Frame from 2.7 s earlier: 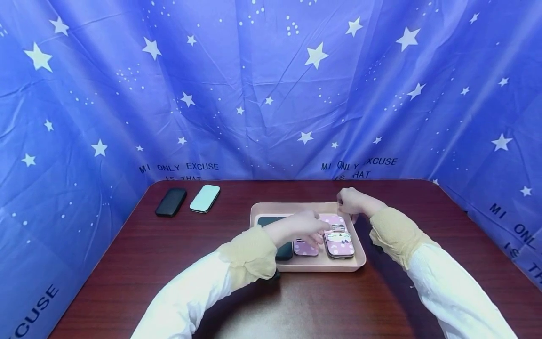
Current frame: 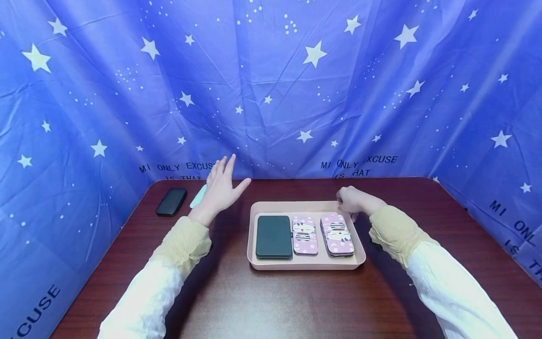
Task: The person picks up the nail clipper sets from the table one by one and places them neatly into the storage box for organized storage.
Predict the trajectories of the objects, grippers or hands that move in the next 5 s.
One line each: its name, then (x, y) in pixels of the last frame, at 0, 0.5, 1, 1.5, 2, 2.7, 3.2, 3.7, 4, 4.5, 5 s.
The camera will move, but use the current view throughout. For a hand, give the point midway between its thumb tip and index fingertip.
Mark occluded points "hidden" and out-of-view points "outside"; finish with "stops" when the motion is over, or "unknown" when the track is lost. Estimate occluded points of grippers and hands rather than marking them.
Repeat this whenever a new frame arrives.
left hand: (249, 167) (237, 172) (219, 178) (209, 184) (210, 192) (212, 196) (213, 196) (212, 195) (209, 194) (204, 194) (204, 193)

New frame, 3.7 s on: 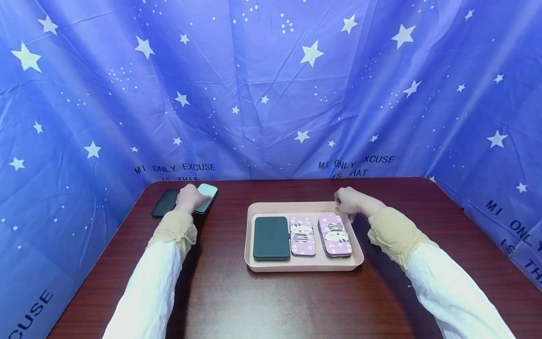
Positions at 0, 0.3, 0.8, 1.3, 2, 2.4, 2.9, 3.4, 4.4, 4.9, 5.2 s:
mint green nail clipper case: (204, 198) (204, 198) (202, 198) (202, 197) (204, 194) (207, 190) (212, 184) (218, 181) (232, 175) (245, 178) (256, 182)
left hand: (209, 197) (205, 196) (201, 195) (200, 194) (200, 190) (205, 187) (213, 182) (219, 178) (235, 172) (248, 175) (258, 177)

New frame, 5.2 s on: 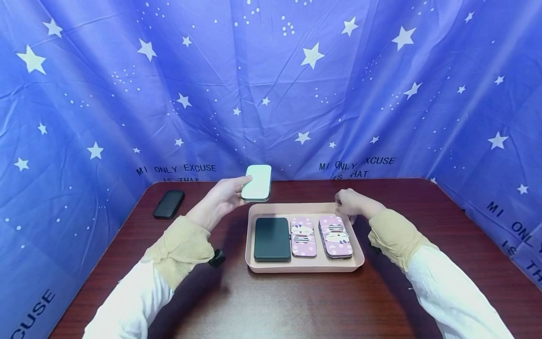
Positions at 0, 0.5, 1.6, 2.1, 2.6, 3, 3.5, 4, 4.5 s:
mint green nail clipper case: (257, 183) (271, 188) (300, 217) (304, 227) (305, 230) stops
left hand: (259, 178) (273, 184) (302, 212) (307, 223) (309, 225) (309, 227) (306, 226) stops

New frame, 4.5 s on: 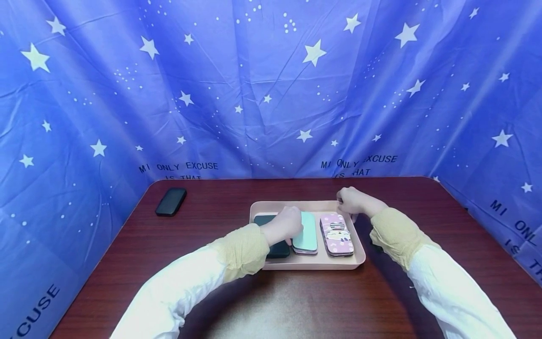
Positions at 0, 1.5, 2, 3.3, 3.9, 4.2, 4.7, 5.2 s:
left hand: (306, 223) (306, 230) (307, 223) (297, 200) (273, 191) (259, 188) (236, 185) (211, 185)

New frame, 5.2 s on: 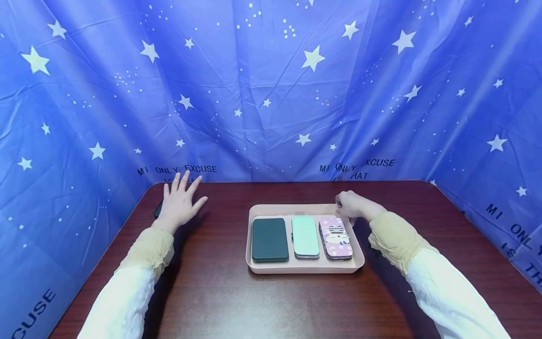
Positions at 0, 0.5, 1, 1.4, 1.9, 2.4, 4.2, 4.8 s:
black nail clipper case: (158, 210) (158, 210) (158, 210) (174, 200) (174, 200) (175, 198) (173, 203) (184, 190)
left hand: (210, 188) (195, 184) (178, 190) (174, 200) (176, 203) (174, 201) (164, 201) (183, 191)

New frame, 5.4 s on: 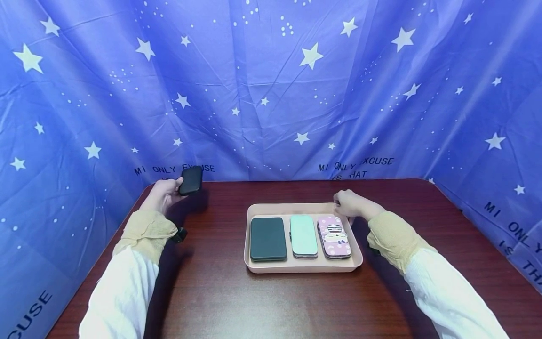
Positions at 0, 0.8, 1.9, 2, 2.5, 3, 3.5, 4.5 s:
black nail clipper case: (191, 180) (206, 166) (237, 173) (238, 176) (248, 192) (256, 203) (262, 213) (270, 229)
left hand: (189, 181) (205, 164) (235, 170) (237, 173) (248, 187) (256, 201) (261, 210) (270, 222)

